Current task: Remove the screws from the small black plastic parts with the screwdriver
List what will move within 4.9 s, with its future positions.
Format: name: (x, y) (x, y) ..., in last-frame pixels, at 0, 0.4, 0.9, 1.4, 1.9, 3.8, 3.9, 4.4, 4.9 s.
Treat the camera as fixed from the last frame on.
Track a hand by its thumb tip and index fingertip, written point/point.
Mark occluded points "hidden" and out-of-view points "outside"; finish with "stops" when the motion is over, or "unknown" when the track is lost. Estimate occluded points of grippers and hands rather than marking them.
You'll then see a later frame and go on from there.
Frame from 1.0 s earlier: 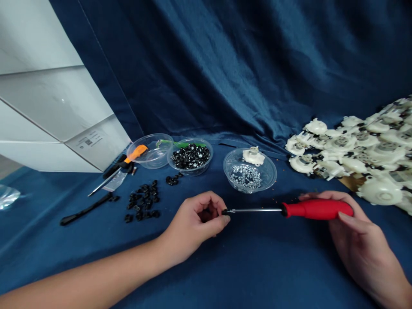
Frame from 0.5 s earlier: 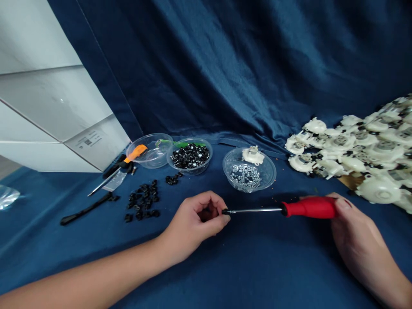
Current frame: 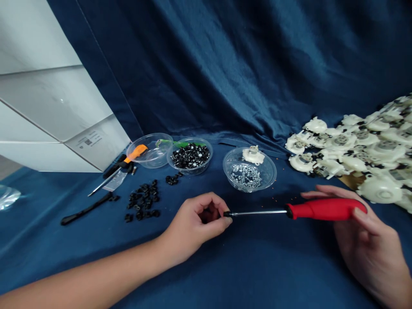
left hand: (232, 220)/(227, 217) (235, 216)/(229, 213) (233, 213)/(229, 211) stops
right hand: (342, 199)/(322, 189) (338, 199)/(323, 189) (336, 200)/(319, 194) (336, 200)/(319, 197) (338, 200)/(327, 203) (338, 199)/(317, 189) (340, 199)/(320, 192) (343, 201)/(326, 196) (332, 203)/(321, 205)

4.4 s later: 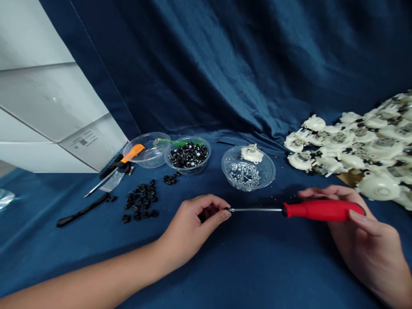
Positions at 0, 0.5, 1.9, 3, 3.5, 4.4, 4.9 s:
right hand: (343, 199)/(326, 194) (331, 201)/(320, 203) (334, 199)/(324, 196) (332, 200)/(321, 215) unknown

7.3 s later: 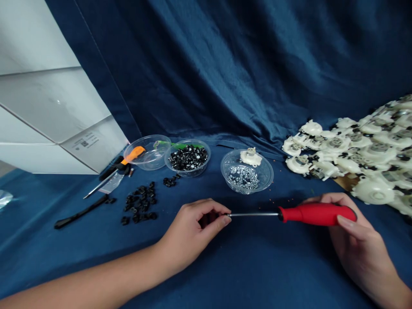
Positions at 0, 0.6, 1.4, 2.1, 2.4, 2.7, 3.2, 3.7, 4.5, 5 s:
right hand: (333, 210)/(324, 206) (331, 205)/(325, 221) (337, 208)/(325, 217) (335, 207)/(323, 202) (330, 205)/(320, 204) (326, 206)/(319, 219) (330, 211)/(322, 206) (330, 210)/(323, 200) (333, 210)/(323, 214) (324, 205)/(316, 211)

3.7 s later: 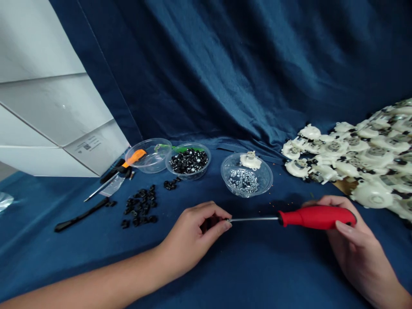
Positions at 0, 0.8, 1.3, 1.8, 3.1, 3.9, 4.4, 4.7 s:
right hand: (330, 213)/(322, 204) (332, 213)/(323, 218) (323, 208)/(316, 214) (326, 213)/(319, 209) (323, 205)/(313, 216) (326, 212)/(311, 204) (325, 206)/(315, 220) (333, 201)/(315, 214)

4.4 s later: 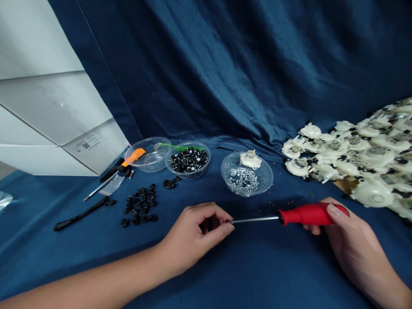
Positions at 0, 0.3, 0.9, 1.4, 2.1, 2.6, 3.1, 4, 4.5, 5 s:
red-handled screwdriver: (300, 215) (304, 215) (295, 207) (297, 222) (344, 162) (275, 175) (291, 185) (290, 205) stops
left hand: (233, 226)/(234, 226) (229, 224)/(230, 228) (196, 153)/(198, 150) (161, 196)/(160, 189) (163, 189)/(164, 192) (160, 189)/(163, 186) (171, 191)/(171, 202) (225, 205)/(230, 212) (225, 208)/(228, 218) (226, 206)/(229, 218)
right hand: (325, 205)/(315, 219) (333, 201)/(315, 213) (330, 198)/(316, 212) (328, 199)/(310, 215) (393, 154)/(354, 149) (290, 165)/(281, 161) (322, 187)/(298, 180) (319, 196)/(293, 195) stops

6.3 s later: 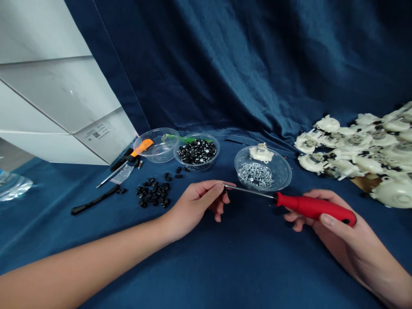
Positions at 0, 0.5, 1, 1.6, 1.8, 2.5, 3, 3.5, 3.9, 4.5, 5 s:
red-handled screwdriver: (297, 203) (309, 199) (309, 199) (307, 200) (307, 200) (306, 201) (304, 201) (301, 199) (304, 201) (300, 199) (302, 197)
tiny silver screw: (227, 186) (237, 186) (237, 188) (233, 189) (233, 189) (233, 191) (233, 191) (231, 190) (233, 191) (230, 188) (233, 190)
left hand: (226, 185)/(236, 191) (234, 199)/(238, 191) (229, 188)/(234, 187) stops
right hand: (317, 210)/(304, 196) (336, 194)/(315, 191) (337, 193)/(315, 190) (334, 196)/(314, 194) (333, 197)/(312, 194) (330, 195)/(311, 193) (330, 195)/(310, 191) (332, 201)/(315, 190) (335, 200)/(321, 192) (325, 202)/(317, 190) (332, 193)/(312, 193)

